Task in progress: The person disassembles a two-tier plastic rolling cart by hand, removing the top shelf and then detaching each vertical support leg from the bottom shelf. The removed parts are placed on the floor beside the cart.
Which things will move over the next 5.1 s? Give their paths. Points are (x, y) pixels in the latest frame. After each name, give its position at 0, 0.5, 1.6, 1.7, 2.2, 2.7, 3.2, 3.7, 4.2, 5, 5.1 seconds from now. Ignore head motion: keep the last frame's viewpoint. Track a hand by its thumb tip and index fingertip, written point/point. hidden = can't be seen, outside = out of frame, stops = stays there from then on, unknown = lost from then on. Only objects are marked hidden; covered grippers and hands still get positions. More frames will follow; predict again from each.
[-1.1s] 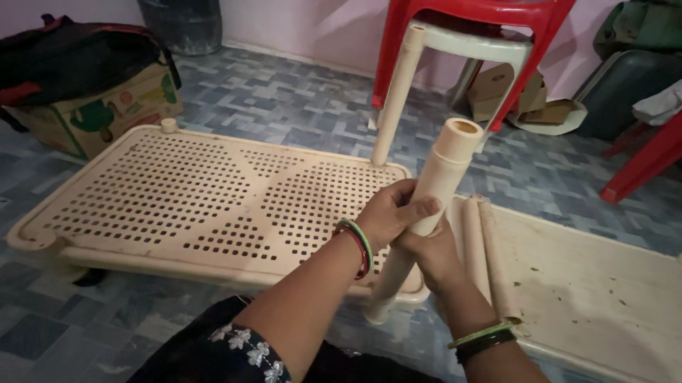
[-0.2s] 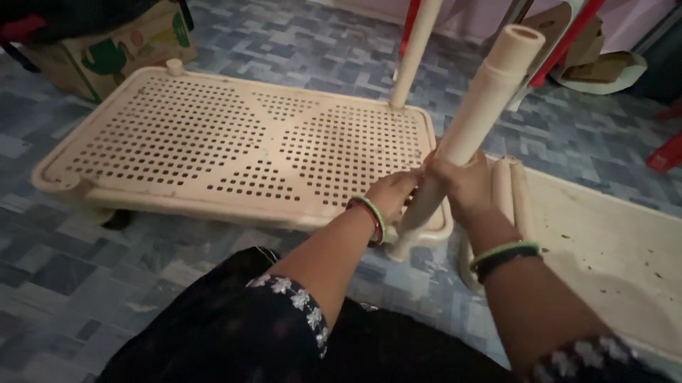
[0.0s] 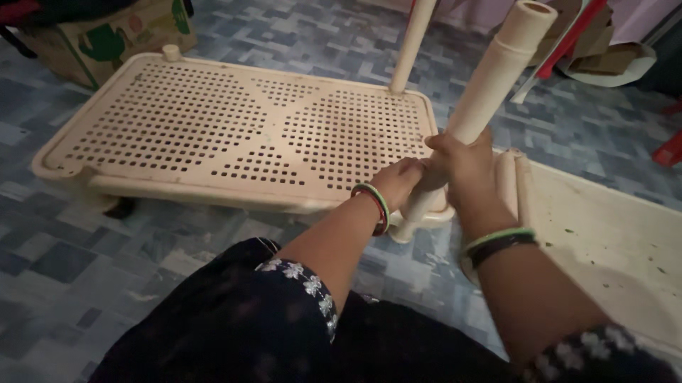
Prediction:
beige plastic tube leg: (465, 128) (468, 126) (475, 118) (474, 117) (472, 117) (477, 116) (481, 113) (482, 113) (478, 114) (472, 116) (472, 116)
beige perforated cart shelf with wheels: (261, 135) (262, 129) (265, 129) (264, 129) (263, 129) (262, 126) (255, 120) (244, 136) (242, 143) stops
left hand: (421, 165)/(427, 168) (387, 224)/(394, 191) (366, 215)/(396, 193) (364, 217)/(396, 195) (377, 208)/(392, 196) (440, 197)/(417, 138) (466, 168)/(463, 146) (471, 170)/(472, 137) (415, 213)/(420, 180) (357, 226)/(398, 189) (357, 226)/(397, 189)
right hand: (435, 141)/(450, 130) (428, 138)/(464, 122) (434, 153)/(445, 134) (434, 156)/(440, 138) (428, 155)/(444, 134) (451, 95)/(500, 82) (453, 107)/(477, 94) (450, 115)/(469, 98) (449, 112)/(471, 94) (444, 115)/(466, 98) (444, 116)/(466, 99)

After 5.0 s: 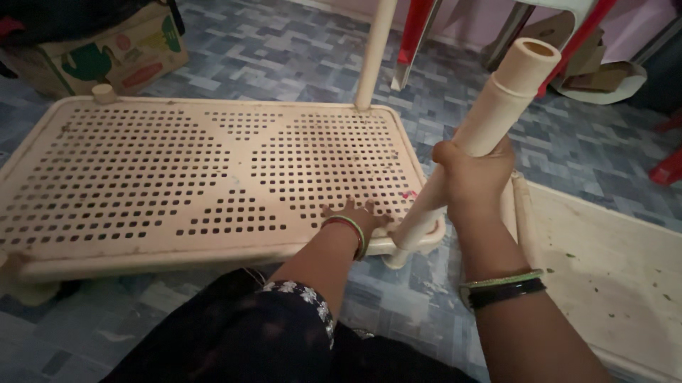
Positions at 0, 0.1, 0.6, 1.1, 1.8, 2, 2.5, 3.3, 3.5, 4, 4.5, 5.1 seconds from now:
beige plastic tube leg: (469, 149) (468, 149) (469, 150) (468, 147) (464, 149) (460, 153) (463, 159) (461, 146) (459, 138) stops
beige perforated cart shelf with wheels: (228, 171) (228, 172) (227, 171) (227, 171) (228, 170) (227, 168) (234, 164) (258, 137) stops
left hand: (349, 258)/(392, 217) (349, 258)/(392, 218) (347, 258)/(391, 217) (349, 257)/(391, 218) (347, 257)/(389, 218) (356, 257)/(383, 215) (352, 240)/(385, 215) (361, 227)/(386, 210) (359, 221)/(385, 205) stops
right hand: (439, 147)/(462, 130) (439, 148)/(462, 131) (436, 158)/(455, 137) (446, 173)/(449, 139) (426, 154)/(464, 145) (428, 159)/(454, 146) (433, 160)/(457, 152) (429, 151)/(458, 140) (428, 141)/(455, 129) (422, 151)/(446, 133) (432, 172)/(433, 147) (423, 146)/(473, 131)

